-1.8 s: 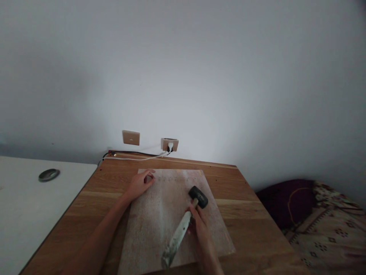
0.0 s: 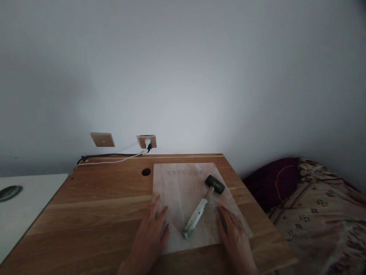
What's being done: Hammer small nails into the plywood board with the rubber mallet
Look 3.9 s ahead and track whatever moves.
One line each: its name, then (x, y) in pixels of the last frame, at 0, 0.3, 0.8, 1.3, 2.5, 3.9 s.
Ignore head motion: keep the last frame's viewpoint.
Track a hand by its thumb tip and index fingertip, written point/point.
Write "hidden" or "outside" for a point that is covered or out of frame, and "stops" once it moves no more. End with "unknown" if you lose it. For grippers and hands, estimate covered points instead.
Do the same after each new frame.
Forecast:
rubber mallet with black head and white handle: (202, 206) (227, 202) stops
plywood board: (192, 199) (213, 196) stops
bunch of small metal nails: (185, 171) (204, 170) (204, 170) (202, 172) stops
left hand: (163, 224)/(167, 209) (189, 218)/(191, 206) (195, 235)/(200, 215) (195, 235)/(198, 216) stops
right hand: (218, 219)/(216, 209) (242, 212)/(238, 203) (257, 225)/(253, 211) (257, 225)/(253, 210) (255, 220)/(254, 212) (256, 221)/(253, 212)

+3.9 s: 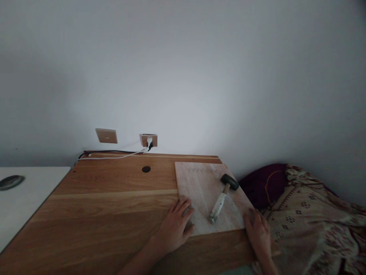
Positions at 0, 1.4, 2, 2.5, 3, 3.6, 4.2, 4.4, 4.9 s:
rubber mallet with black head and white handle: (221, 199) (221, 199) (181, 205) (173, 205) stops
plywood board: (208, 194) (207, 194) (171, 200) (164, 201) stops
bunch of small metal nails: (201, 170) (201, 170) (168, 172) (162, 172) stops
left hand: (192, 228)/(196, 213) (193, 227)/(193, 207) (144, 225)/(145, 211) (138, 199)/(140, 190) (145, 163)/(145, 160) (148, 160)/(147, 164) (149, 161)/(147, 164) (149, 160)/(147, 165) (147, 166)/(148, 165)
right hand: (247, 218)/(245, 210) (247, 215)/(252, 210) (219, 225)/(220, 213) (185, 185)/(189, 178) (188, 167)/(190, 161) (180, 159)/(180, 155) (182, 159)/(181, 158) stops

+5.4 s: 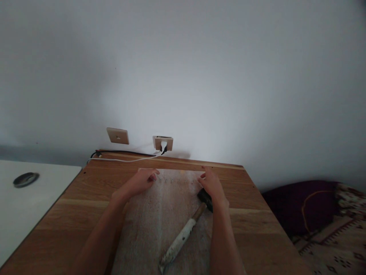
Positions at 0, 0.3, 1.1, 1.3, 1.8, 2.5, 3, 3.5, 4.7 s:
bunch of small metal nails: (175, 181) (175, 181) (175, 181) (175, 181) (175, 181) hidden hidden hidden (150, 176)
left hand: (152, 182)/(159, 178) (155, 179)/(160, 177) (159, 180)/(161, 183) (161, 181)/(160, 182) (165, 181)/(166, 182) (167, 181)/(167, 183) (168, 180)/(168, 180) (169, 181)/(168, 183) (154, 167)/(157, 159)
right hand: (200, 178)/(200, 167) (202, 179)/(198, 167) (195, 181)/(189, 170) (194, 181)/(187, 170) (188, 181)/(184, 171) (187, 180)/(179, 171) (184, 179)/(179, 168) (183, 179)/(178, 169) (180, 179)/(179, 178)

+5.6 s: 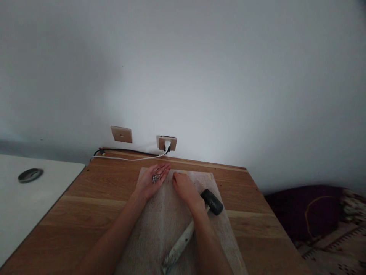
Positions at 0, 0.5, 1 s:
right hand: (174, 179)/(172, 180) (175, 179)/(172, 182) (167, 176)/(160, 169)

